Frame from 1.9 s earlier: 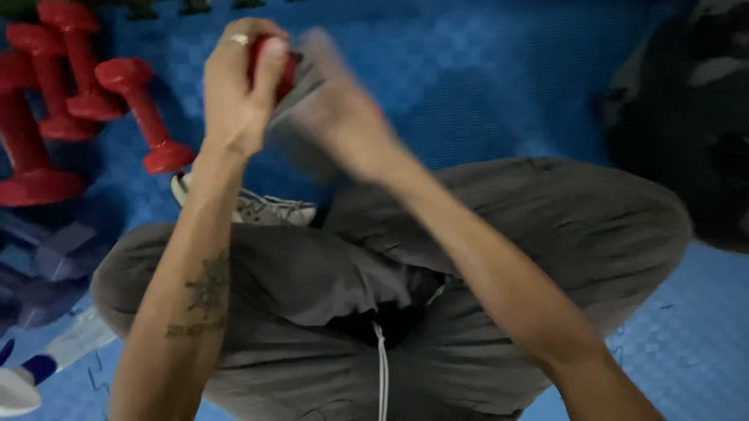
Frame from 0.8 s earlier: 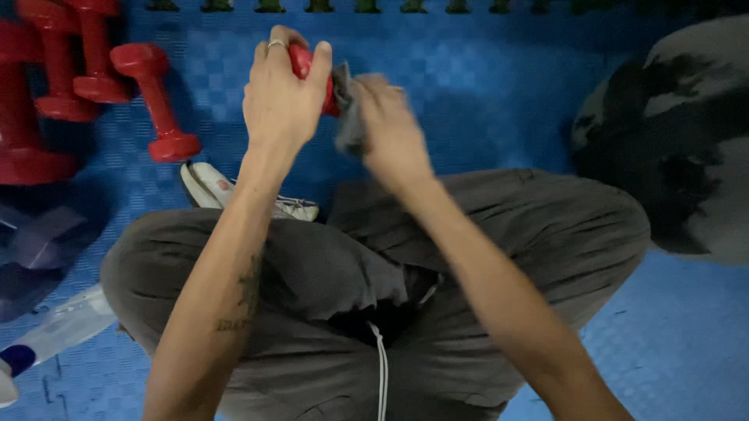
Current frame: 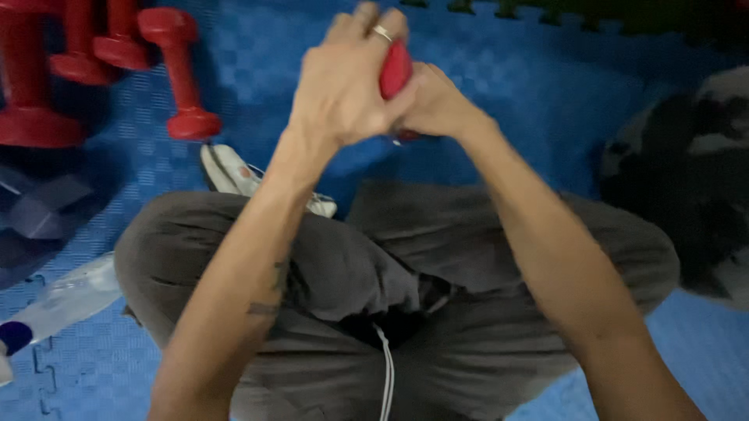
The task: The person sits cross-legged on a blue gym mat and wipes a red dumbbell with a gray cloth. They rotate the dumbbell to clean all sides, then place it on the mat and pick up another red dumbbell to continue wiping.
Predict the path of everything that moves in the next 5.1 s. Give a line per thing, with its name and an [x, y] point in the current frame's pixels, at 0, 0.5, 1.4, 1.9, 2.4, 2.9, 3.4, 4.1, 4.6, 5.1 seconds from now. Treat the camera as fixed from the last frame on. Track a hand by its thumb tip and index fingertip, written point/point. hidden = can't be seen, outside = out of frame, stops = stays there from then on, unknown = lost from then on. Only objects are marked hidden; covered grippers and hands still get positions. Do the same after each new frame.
red dumbbell: [398, 88] [397, 77] [397, 72] [373, 59] [374, 64] [415, 83] [377, 55] [380, 58] [368, 78] [373, 83]
gray cloth: [456, 88] [415, 107] [408, 89] [409, 100] [403, 94] [440, 84] [486, 71] [400, 102] [391, 118] [386, 123]
left hand: [429, 88]/[401, 43] [422, 60]/[384, 30] [426, 75]/[400, 25] [383, 41]/[352, 28] [396, 51]/[357, 23] [447, 95]/[419, 29] [375, 30]/[337, 26] [399, 41]/[363, 18] [392, 55]/[351, 56] [398, 54]/[350, 39]
right hand: [392, 127]/[402, 110] [411, 124]/[415, 80] [375, 103]/[383, 65] [425, 126]/[413, 83] [399, 146]/[388, 61] [400, 98]/[403, 62] [469, 72]/[477, 55] [377, 94]/[391, 79] [405, 128]/[426, 68] [374, 152]/[389, 83]

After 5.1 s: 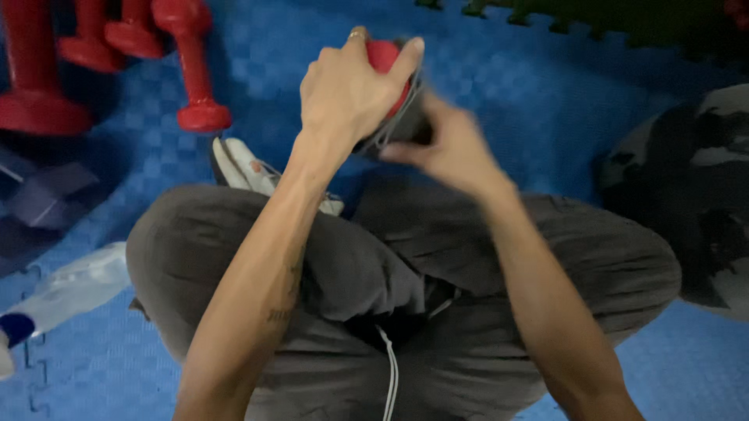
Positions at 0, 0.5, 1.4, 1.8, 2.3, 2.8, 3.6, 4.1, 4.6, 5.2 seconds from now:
red dumbbell: [389, 82] [411, 108] [435, 98] [475, 117] hidden hidden [386, 82] [394, 98] [354, 126] [312, 104]
gray cloth: [400, 123] [397, 139] [439, 64] [580, 80] [479, 137] [485, 154] [427, 112] [452, 100] [424, 99] [406, 104]
left hand: [418, 54]/[367, 37] [431, 97]/[412, 63] [414, 50]/[417, 54] [448, 101]/[467, 66] [465, 173]/[478, 148] [481, 149]/[477, 132] [402, 49]/[388, 54] [410, 63]/[403, 73] [337, 80]/[333, 112] [296, 76]/[295, 99]
right hand: [387, 151]/[404, 83] [381, 141]/[396, 123] [412, 121]/[405, 106] [556, 122]/[571, 84] [482, 236]/[470, 157] [491, 246]/[464, 195] [443, 146]/[431, 111] [459, 87]/[434, 97] [459, 108]/[414, 104] [420, 184]/[386, 142]

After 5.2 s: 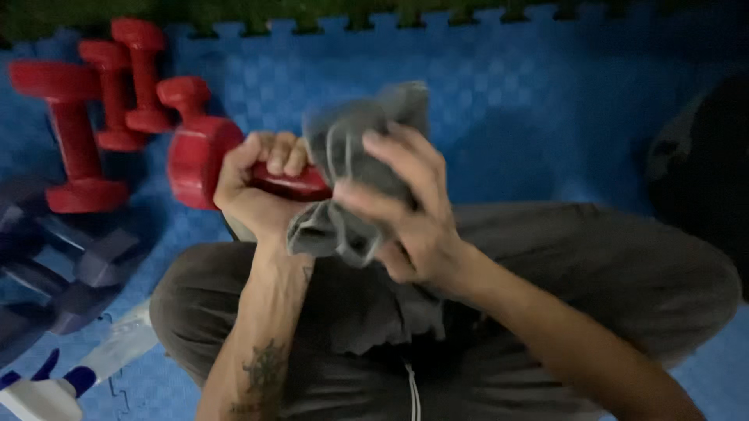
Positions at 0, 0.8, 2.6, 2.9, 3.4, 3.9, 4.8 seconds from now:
red dumbbell: [279, 178] [274, 209] [317, 393] [294, 269] [281, 243] [268, 231] [345, 255]
gray cloth: [357, 170] [385, 231] [554, 248] [362, 250] [385, 160] [435, 135] [420, 217]
left hand: [259, 157]/[262, 177] [246, 189]/[249, 208] outside/[294, 390] [280, 258]/[280, 268] [263, 241]/[257, 248] [259, 220]/[255, 232] [374, 271]/[379, 277]
right hand: [379, 247]/[346, 207] [413, 180]/[365, 196] [549, 314]/[567, 268] [402, 330]/[381, 226] [405, 167]/[395, 146] [444, 149]/[437, 156] [392, 220]/[367, 209]

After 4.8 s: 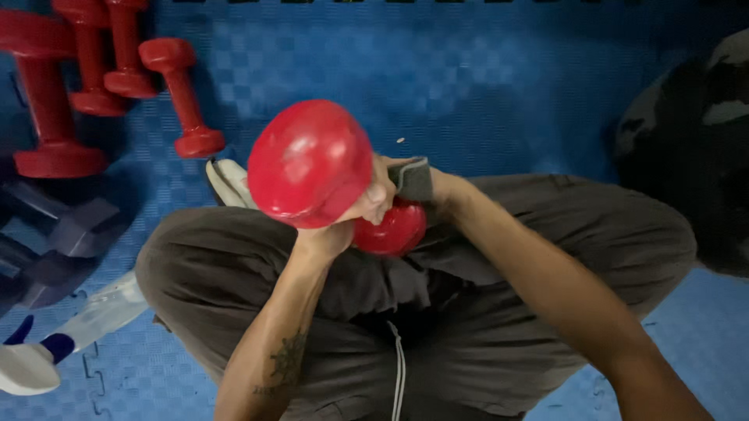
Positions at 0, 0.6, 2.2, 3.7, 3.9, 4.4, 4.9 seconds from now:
red dumbbell: [345, 193] [274, 172] [367, 161] [374, 123] [375, 124] [369, 106] [381, 97]
gray cloth: [410, 181] [386, 152] [413, 98] [414, 77] [426, 105] [411, 91] [344, 106]
left hand: [375, 203]/[377, 219] [300, 138]/[314, 169] [416, 175]/[383, 173] [411, 123]/[399, 123] [408, 117]/[398, 126] [342, 141]/[347, 86] [347, 132]/[342, 55]
right hand: [382, 183]/[357, 174] [397, 178]/[385, 161] [428, 91]/[422, 117] [412, 75]/[428, 74] [416, 118]/[431, 111] [408, 86]/[424, 74] [375, 133]/[348, 108]

